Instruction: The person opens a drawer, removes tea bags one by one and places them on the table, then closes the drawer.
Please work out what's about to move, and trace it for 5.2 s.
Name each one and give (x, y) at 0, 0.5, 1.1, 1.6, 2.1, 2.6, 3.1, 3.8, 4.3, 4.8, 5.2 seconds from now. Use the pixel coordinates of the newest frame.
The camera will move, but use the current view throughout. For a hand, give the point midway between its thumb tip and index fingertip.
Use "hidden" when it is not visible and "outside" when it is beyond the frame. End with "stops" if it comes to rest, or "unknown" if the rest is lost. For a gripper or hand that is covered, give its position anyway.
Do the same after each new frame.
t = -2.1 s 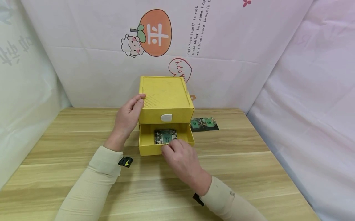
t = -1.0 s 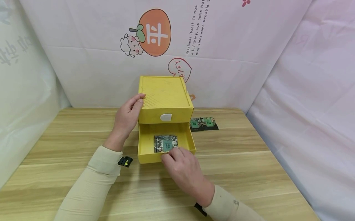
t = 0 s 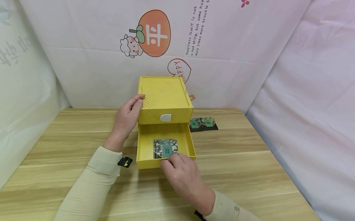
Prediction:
green and black tea bag with white floral print: (165, 149) (165, 149) (165, 149) (165, 149) (165, 149) (165, 149) (167, 154) (166, 153) (166, 147) (168, 146) (175, 130)
right hand: (168, 163) (167, 166) (168, 168) (169, 170) (168, 167) (175, 146) (173, 156) (171, 154) (171, 148) (171, 143) (183, 128)

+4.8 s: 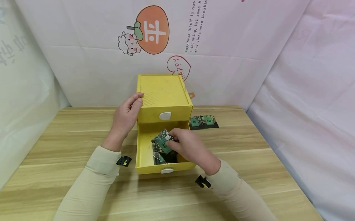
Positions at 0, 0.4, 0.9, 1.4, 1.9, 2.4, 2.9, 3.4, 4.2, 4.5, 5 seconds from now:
green and black tea bag with white floral print: (166, 145) (173, 130) (200, 108) (211, 108) (203, 122) (198, 131) (199, 136) stops
right hand: (171, 142) (183, 126) (210, 107) (220, 108) (212, 121) (210, 130) (209, 135) (210, 138) (210, 140) (210, 140) (208, 132)

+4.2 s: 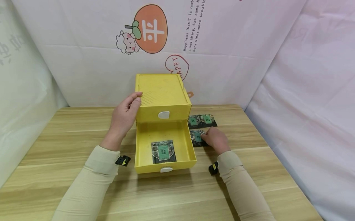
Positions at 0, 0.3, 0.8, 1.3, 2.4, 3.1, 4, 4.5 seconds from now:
right hand: (209, 139) (209, 139) (207, 131) (203, 121) (168, 139) (164, 149) stops

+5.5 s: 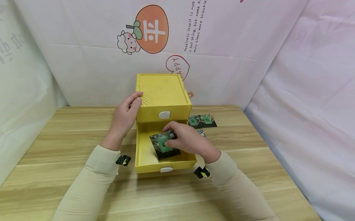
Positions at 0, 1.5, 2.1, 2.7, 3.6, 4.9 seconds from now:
green and black tea bag: (165, 145) (203, 112) (213, 115) (216, 127) (214, 135) (214, 136)
right hand: (168, 139) (209, 111) (219, 114) (224, 127) (223, 135) (224, 138)

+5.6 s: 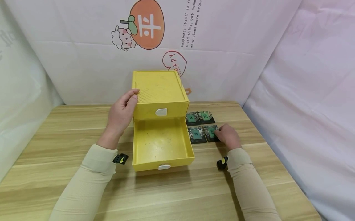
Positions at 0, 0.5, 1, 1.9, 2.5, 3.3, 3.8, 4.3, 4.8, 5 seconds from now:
yellow plastic drawer with white handle: (162, 145) (162, 145) (162, 145) (162, 145) (162, 145) (163, 145) (163, 146) (162, 142) (162, 138) (161, 136)
right hand: (223, 134) (224, 134) (220, 122) (190, 124) (162, 157) (163, 167) (165, 165) (164, 160) (165, 152) (166, 149)

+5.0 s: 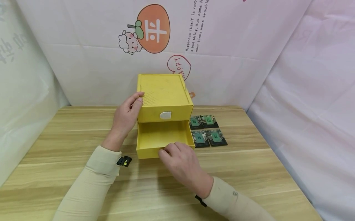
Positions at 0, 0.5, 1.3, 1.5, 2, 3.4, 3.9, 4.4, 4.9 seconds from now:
yellow plastic drawer with white handle: (165, 139) (166, 135) (165, 131) (165, 131) (164, 130) (164, 126) stops
right hand: (169, 151) (170, 142) (166, 133) (167, 131) (166, 126) (166, 131) (166, 137) stops

